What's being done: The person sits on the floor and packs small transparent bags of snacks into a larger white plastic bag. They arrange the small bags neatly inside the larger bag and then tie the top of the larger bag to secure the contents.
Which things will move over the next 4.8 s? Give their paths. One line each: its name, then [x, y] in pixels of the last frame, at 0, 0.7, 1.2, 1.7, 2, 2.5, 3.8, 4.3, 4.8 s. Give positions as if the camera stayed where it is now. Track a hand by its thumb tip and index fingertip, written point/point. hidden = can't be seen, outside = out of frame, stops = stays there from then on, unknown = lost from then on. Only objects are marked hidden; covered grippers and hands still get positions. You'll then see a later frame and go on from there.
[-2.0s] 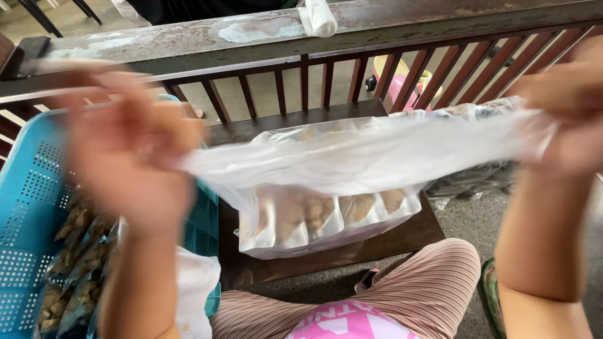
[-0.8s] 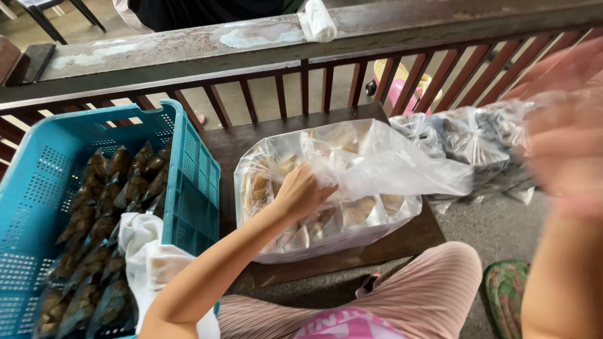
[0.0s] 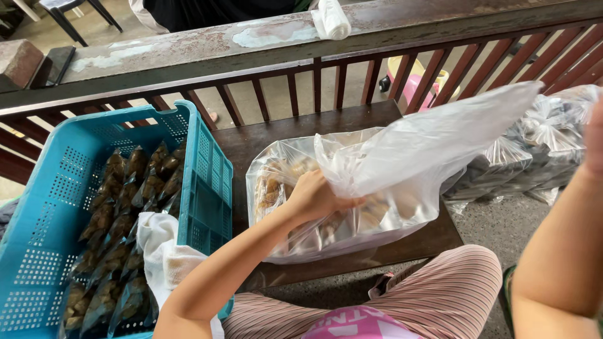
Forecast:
large translucent white plastic bag of snack packets: [347, 188] [337, 186] [334, 196] [331, 192] [330, 196] [317, 189] [333, 183] [328, 186] [333, 184]
left hand: [364, 205]/[352, 180] [347, 178]/[338, 161] [312, 123]/[326, 123] [317, 220]/[300, 162] [333, 152]/[344, 142] [293, 199]/[290, 134] [311, 157]/[320, 181] [293, 148]/[306, 170] [329, 173]/[328, 166]
right hand: [470, 131]/[470, 123] [393, 143]/[387, 140] [378, 139]/[362, 152] [383, 133]/[362, 133] [358, 148]/[353, 137] [358, 153]/[361, 138] [453, 122]/[431, 108] [419, 168]/[419, 132] [435, 109]/[451, 54]

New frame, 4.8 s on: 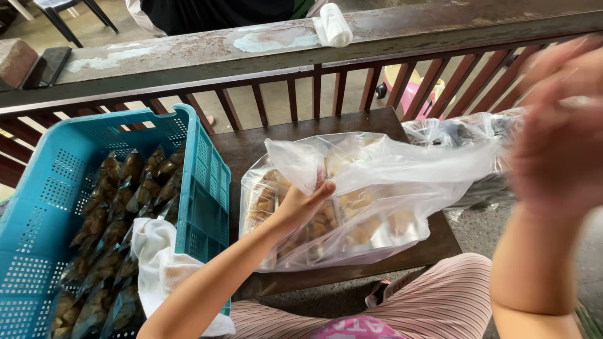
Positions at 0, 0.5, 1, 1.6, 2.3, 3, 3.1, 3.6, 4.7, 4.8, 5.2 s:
large translucent white plastic bag of snack packets: [335, 198] [333, 201] [326, 208] [321, 208] [320, 206] [314, 210] [315, 208] [316, 208] stops
left hand: [332, 187]/[330, 179] [322, 176]/[330, 177] [278, 143]/[303, 168] [312, 228]/[322, 181] [299, 148]/[317, 173] [307, 180]/[303, 87] [298, 223]/[292, 127] [274, 155]/[296, 171] [304, 163]/[320, 179] [303, 160]/[316, 179] [315, 181]/[315, 168]
right hand: [439, 126]/[454, 71] [390, 181]/[383, 151] [371, 164]/[353, 175] [356, 145]/[356, 172] [334, 158]/[332, 176] [309, 185]/[307, 176] [307, 184]/[305, 175] [347, 140]/[338, 166] [312, 200]/[314, 168] [306, 199]/[310, 178] [326, 163]/[322, 171]

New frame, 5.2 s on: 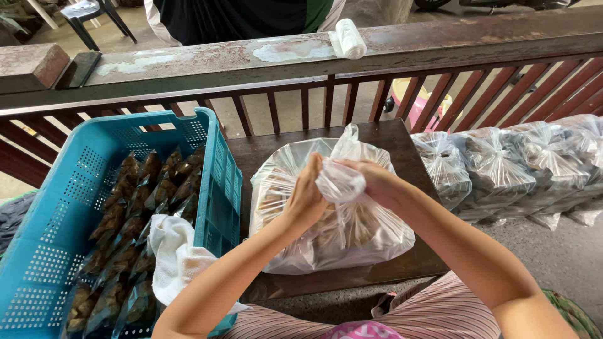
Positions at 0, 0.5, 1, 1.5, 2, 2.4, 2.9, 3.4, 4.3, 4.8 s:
left hand: [329, 180]/[329, 167] [329, 182]/[321, 170] [338, 187]/[336, 165] [330, 178]/[336, 177] [316, 186]/[323, 167] [303, 188]/[312, 172] [345, 189]/[341, 189] [333, 174]/[336, 173] [342, 162]/[331, 124] [331, 195]/[325, 187]
right hand: [338, 163]/[334, 172] [347, 187]/[340, 165] [340, 196]/[332, 190] [341, 199]/[337, 186] [364, 213]/[344, 201] [360, 253]/[351, 245] [359, 139]/[355, 142] [334, 192]/[337, 183] [334, 173]/[330, 182] [339, 196]/[331, 180]

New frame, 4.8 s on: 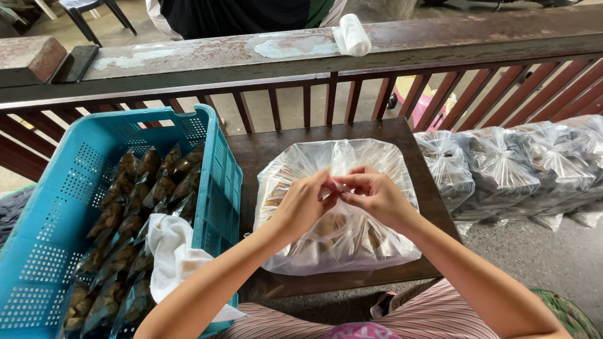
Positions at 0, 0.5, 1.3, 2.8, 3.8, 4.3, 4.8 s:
left hand: [334, 196]/[328, 188] [335, 200]/[329, 180] [336, 197]/[335, 190] [343, 180]/[346, 198] [325, 191]/[328, 192] [320, 196]/[317, 191] [338, 181]/[328, 183]
right hand: [342, 198]/[334, 181] [335, 194]/[341, 175] [343, 203]/[344, 189] [338, 208]/[349, 200] [342, 206]/[355, 216] [337, 212]/[358, 217] [335, 213]/[348, 218]

